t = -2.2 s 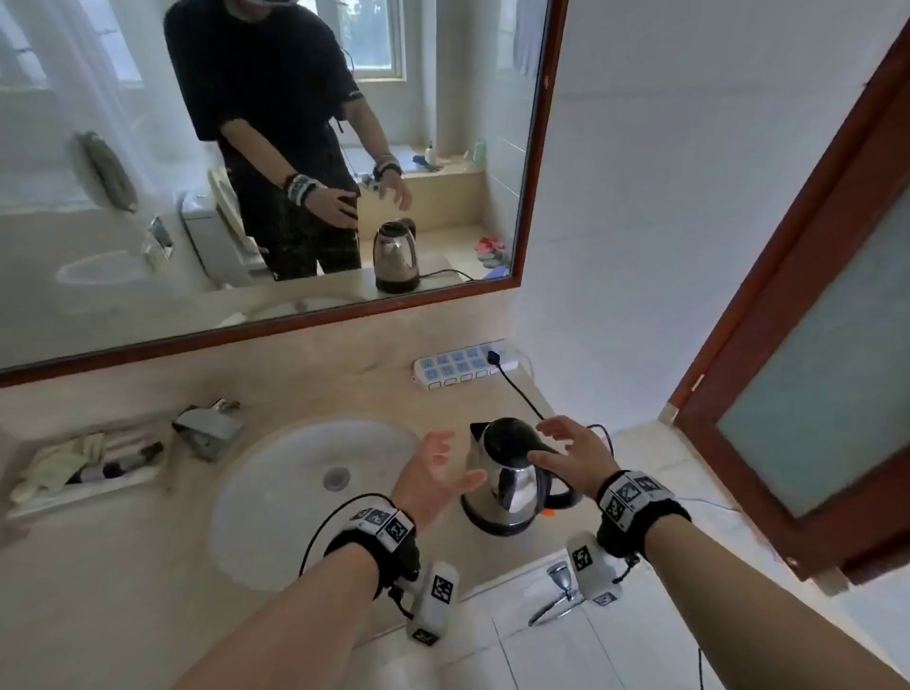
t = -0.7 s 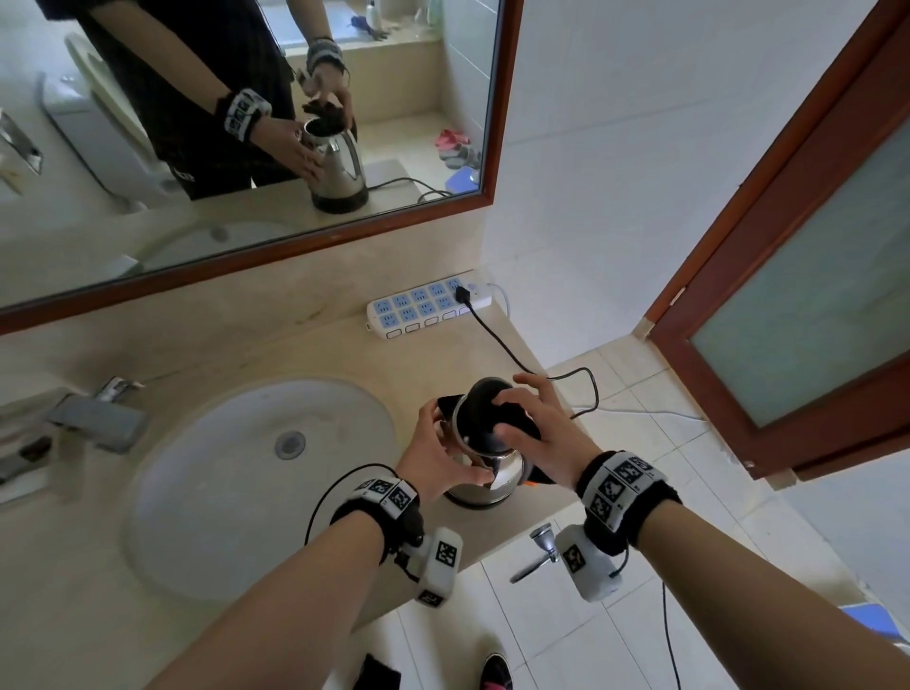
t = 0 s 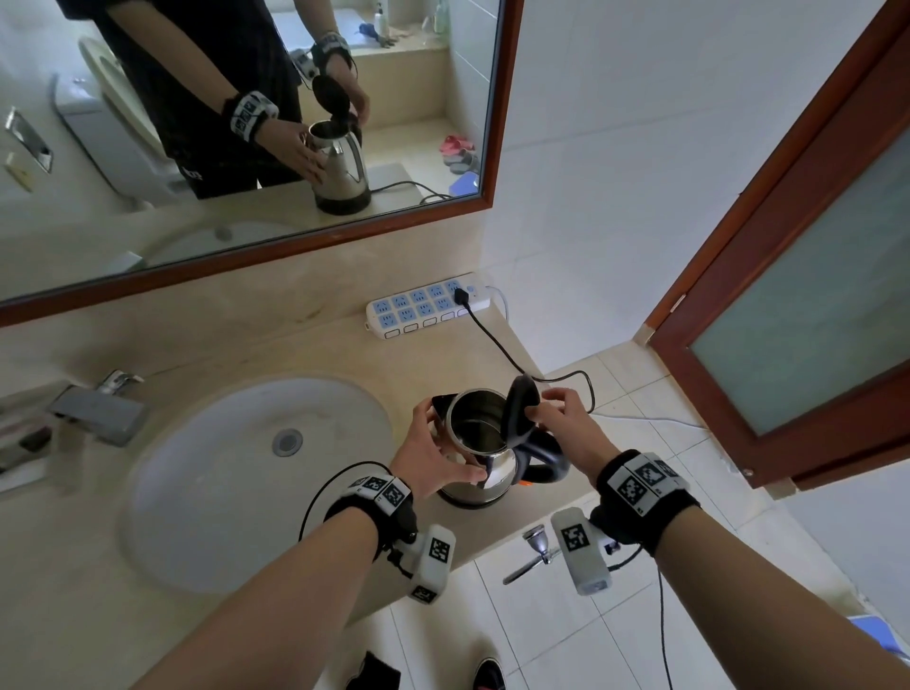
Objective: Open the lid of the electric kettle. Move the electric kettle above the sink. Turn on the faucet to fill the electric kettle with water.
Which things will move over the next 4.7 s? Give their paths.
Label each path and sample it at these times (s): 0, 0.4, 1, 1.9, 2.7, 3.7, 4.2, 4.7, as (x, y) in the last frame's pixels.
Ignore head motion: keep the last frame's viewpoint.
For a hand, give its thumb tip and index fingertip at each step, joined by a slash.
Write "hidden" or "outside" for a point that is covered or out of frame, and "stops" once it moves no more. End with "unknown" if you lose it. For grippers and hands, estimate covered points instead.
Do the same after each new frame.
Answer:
stainless steel electric kettle with black lid: (485, 450) (485, 448) (487, 446) (368, 442) (179, 483) (158, 459) stops
left hand: (482, 476)/(441, 402) (479, 478)/(440, 404) (481, 479)/(440, 398) (373, 478)/(309, 402) (172, 510)/(149, 447) (132, 381)/(134, 370) (137, 380)/(133, 379) (133, 368)/(138, 368)
right hand: (525, 409)/(537, 397) (522, 407)/(523, 423) (522, 410)/(520, 434) (401, 393)/(398, 422) (183, 440)/(216, 459) (180, 412)/(195, 426) (156, 413)/(188, 432) (157, 413)/(190, 431)

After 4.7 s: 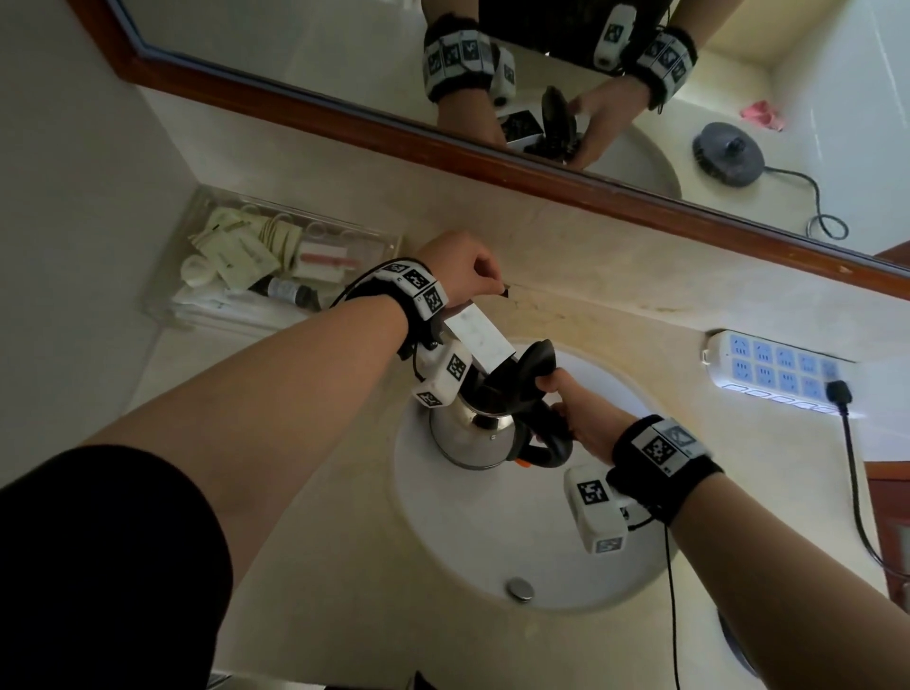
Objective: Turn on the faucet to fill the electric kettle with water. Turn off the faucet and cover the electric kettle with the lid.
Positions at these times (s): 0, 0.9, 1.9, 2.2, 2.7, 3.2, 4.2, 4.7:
stainless steel electric kettle with black lid: (486, 417) (484, 418) (484, 419) (485, 419) (485, 420) (484, 420) (514, 444) (541, 458)
left hand: (501, 285)/(497, 282) (502, 287)/(498, 281) (504, 290)/(497, 283) (503, 291)/(499, 285) (503, 290)/(499, 283) (512, 276)/(496, 287) (508, 398)/(497, 403) (544, 496)/(528, 383)
right hand: (531, 378)/(520, 396) (531, 386)/(517, 400) (534, 385)/(520, 399) (534, 384)/(521, 397) (534, 385)/(521, 399) (532, 385)/(518, 398) (565, 415)/(546, 422) (601, 427)/(575, 454)

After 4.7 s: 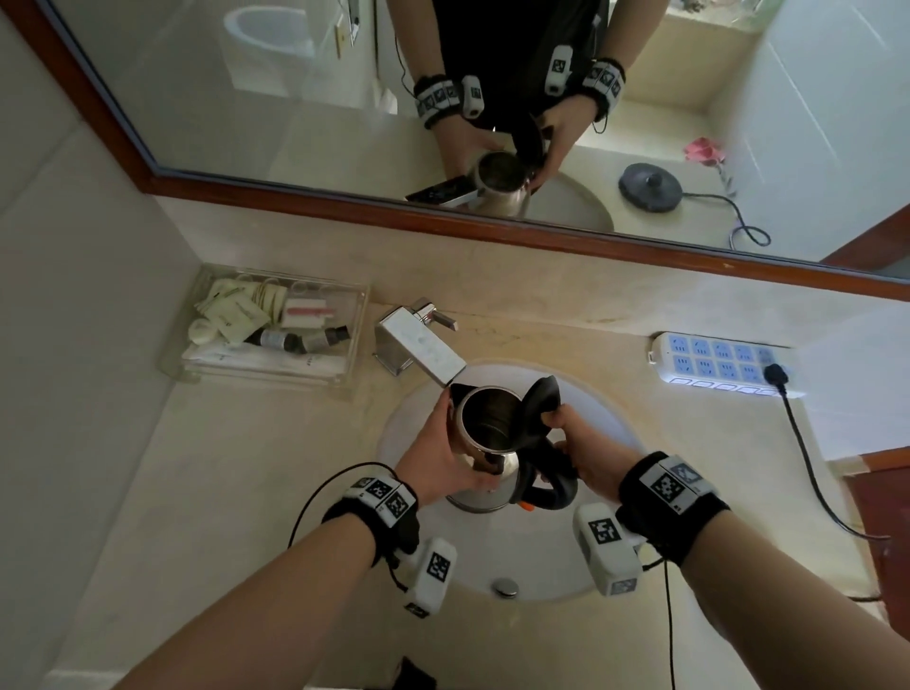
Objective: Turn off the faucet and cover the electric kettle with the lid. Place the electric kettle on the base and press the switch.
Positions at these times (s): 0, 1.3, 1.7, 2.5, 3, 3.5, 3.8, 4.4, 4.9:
stainless steel electric kettle with black lid: (495, 448) (589, 459) (797, 539) (898, 620) (878, 638) (870, 640) (869, 637) (840, 624) (840, 624)
left hand: (502, 482)/(477, 387) (574, 412)/(558, 371) (818, 495)/(787, 440) (863, 568)/(850, 529) (864, 595)/(859, 555) (843, 596)/(824, 548) (837, 589)/(811, 543) (835, 587)/(802, 537) (836, 584)/(802, 537)
right hand: (534, 411)/(528, 445) (631, 505)/(641, 434) (851, 615)/(874, 531) outside outside outside outside outside/(830, 662) outside/(834, 654)

